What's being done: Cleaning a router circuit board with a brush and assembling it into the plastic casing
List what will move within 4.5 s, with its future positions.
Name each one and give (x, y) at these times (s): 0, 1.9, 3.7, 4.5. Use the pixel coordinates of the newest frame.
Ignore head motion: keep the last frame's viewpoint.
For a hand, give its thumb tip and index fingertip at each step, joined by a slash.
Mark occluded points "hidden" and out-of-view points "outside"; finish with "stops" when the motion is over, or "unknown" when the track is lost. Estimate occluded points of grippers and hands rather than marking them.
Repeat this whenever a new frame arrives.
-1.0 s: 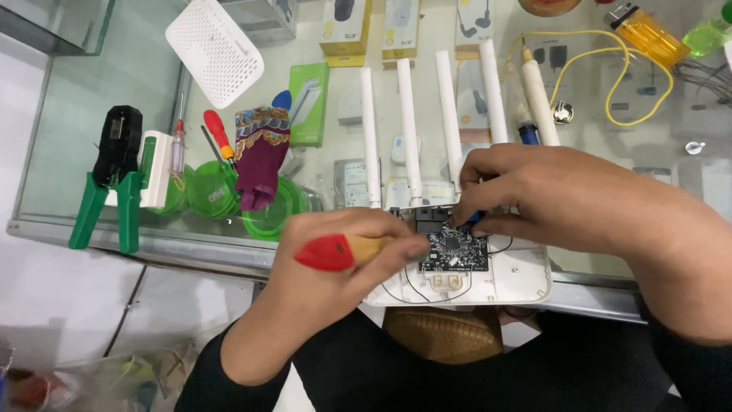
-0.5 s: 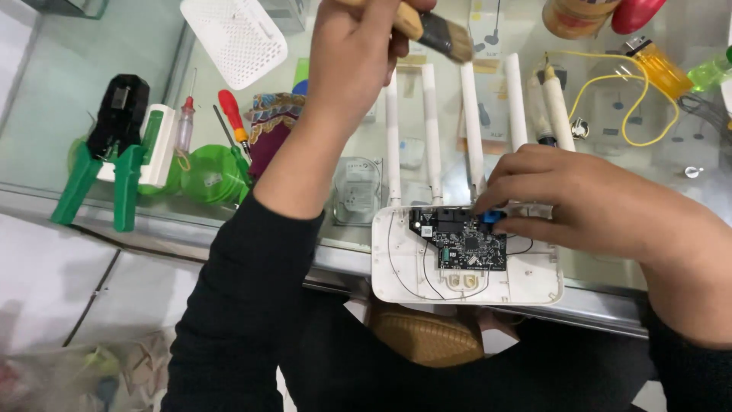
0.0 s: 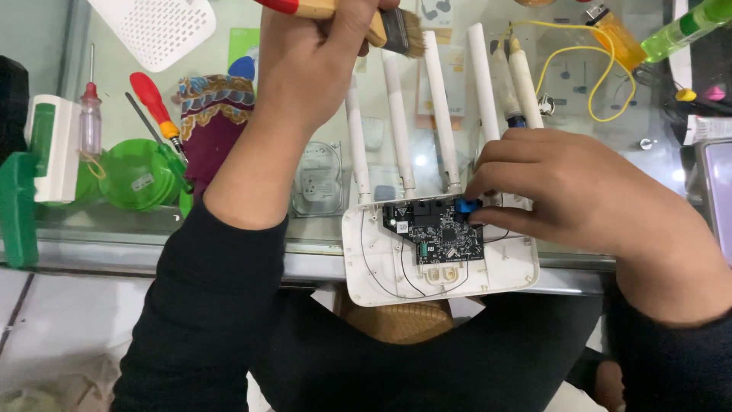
wooden brush with light bristles and red tip: (339, 10) (401, 61) (255, 18) (306, 115)
left hand: outside/(387, 13) (315, 79)/(301, 101) outside/(310, 35) (276, 151)/(313, 103)
right hand: (472, 219)/(477, 202) (481, 227)/(468, 211) (513, 65)/(495, 43) (504, 85)/(472, 68)

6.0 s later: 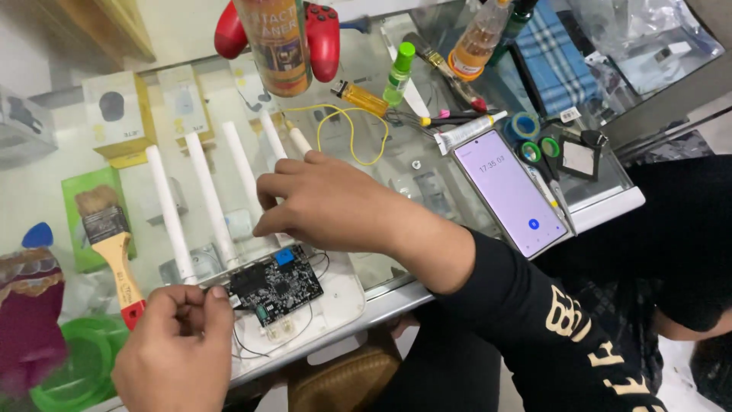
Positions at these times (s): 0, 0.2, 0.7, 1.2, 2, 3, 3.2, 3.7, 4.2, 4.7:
worn brush with dark bristles and red tip: (444, 71) (444, 71) (451, 68) (379, 132) (245, 200) (204, 283) (205, 286) (195, 322) (160, 318) (163, 325)
left hand: (217, 294)/(205, 309) (218, 292)/(205, 305) (229, 289)/(215, 298) (230, 291)/(211, 305) (231, 294)/(211, 304) (221, 304)/(227, 288) (226, 299)/(233, 287) (241, 303)/(225, 297) (220, 306)/(192, 280) (230, 315)/(207, 292)
right hand: (279, 230)/(265, 235) (317, 155)/(314, 155) (464, 86)/(466, 86) (379, 164)/(383, 105) (277, 191)/(240, 187) (272, 256)/(258, 254) (287, 269)/(268, 259) (275, 275)/(255, 269) (272, 286)/(247, 268) (269, 305)/(253, 286)

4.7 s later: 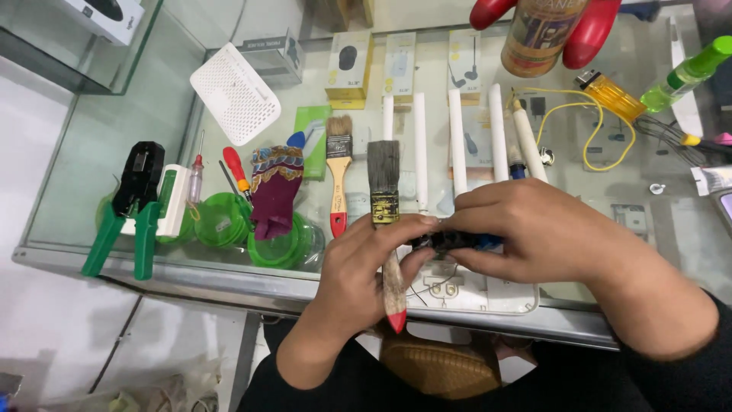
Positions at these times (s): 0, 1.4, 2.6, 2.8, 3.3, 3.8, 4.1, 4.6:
worn brush with dark bristles and red tip: (389, 235) (368, 240) (346, 349) (342, 342) (374, 313) (384, 296) (384, 298) (372, 284)
black router circuit board: (455, 241) (443, 250) (418, 262) (416, 259) (420, 256) (427, 248) stops
left hand: (430, 251)/(428, 224) (404, 254)/(401, 240) (361, 345)/(375, 292) (371, 332)/(384, 293) (396, 290)/(400, 275) (406, 278)/(415, 261) (411, 282)/(417, 267) (397, 269)/(403, 255)
right hand: (455, 259)/(442, 238) (442, 271)/(400, 227) (450, 265)/(390, 236) (445, 268)/(390, 236) (431, 269)/(388, 233) (427, 268)/(392, 236) (429, 265)/(390, 233) (422, 264)/(391, 236)

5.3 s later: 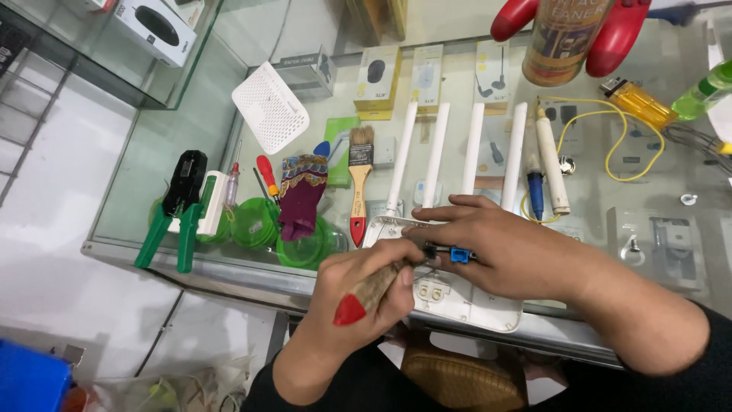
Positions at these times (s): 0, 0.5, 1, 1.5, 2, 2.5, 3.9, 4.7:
worn brush with dark bristles and red tip: (383, 276) (322, 296) (377, 309) (385, 292) (381, 281) (347, 297) (417, 304) (317, 274)
left hand: (408, 267)/(413, 254) (349, 274)/(366, 262) (397, 285)/(407, 269) (406, 274)/(411, 262) (409, 270)/(415, 254) (377, 277)/(388, 263) (431, 276)/(443, 263) (354, 259)/(370, 246)
right hand: (431, 266)/(403, 240) (433, 263)/(399, 233) (434, 263)/(396, 234) (434, 262)/(398, 233) (432, 262)/(400, 238) (435, 262)/(400, 231) (439, 262)/(409, 242) (434, 263)/(403, 219)

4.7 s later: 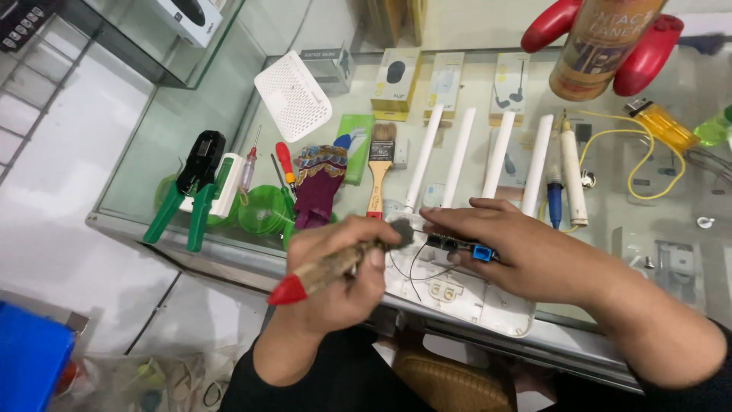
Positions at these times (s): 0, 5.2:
worn brush with dark bristles and red tip: (345, 260) outside
black router circuit board: (456, 246) (466, 204)
left hand: (384, 248)/(398, 238) outside
right hand: (452, 263)/(424, 217) (490, 222)/(461, 192)

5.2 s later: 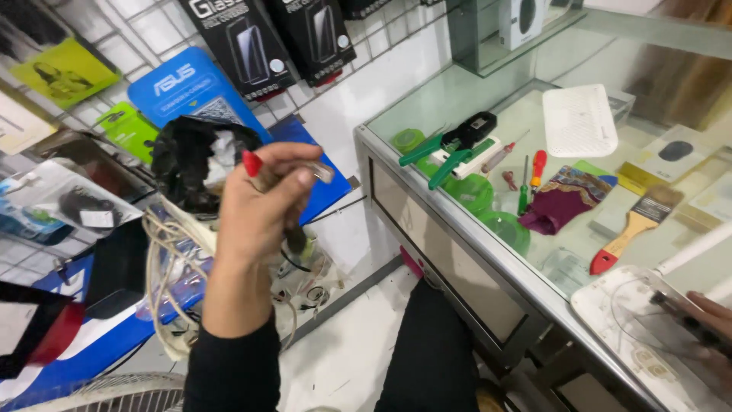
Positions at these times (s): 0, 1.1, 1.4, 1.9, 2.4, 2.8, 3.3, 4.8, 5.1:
worn brush with dark bristles and red tip: (274, 200) (661, 149) (655, 258) (675, 323) (667, 319) (674, 301) (677, 288) (674, 267) (700, 231)
black router circuit board: (692, 323) (713, 329) (715, 336) (716, 340) (709, 333) (712, 328) outside outside (720, 323)
small clear RJ45 plug: (323, 173) outside (722, 293) hidden hidden hidden outside hidden hidden
left hand: (317, 173)/(319, 147) (730, 140)/(730, 128) (713, 286)/(723, 279) (671, 294)/outside (633, 293)/(721, 304) (677, 302)/(722, 302) (709, 293)/outside (718, 284)/outside (723, 247)/outside
right hand: (713, 358)/(692, 308) (712, 344)/(688, 290) (703, 349)/(684, 292) (702, 348)/(685, 291) (701, 345)/(682, 289) (700, 340)/(682, 291) (717, 329)/(713, 305) (725, 322)/(709, 305) (710, 335)/(703, 307)

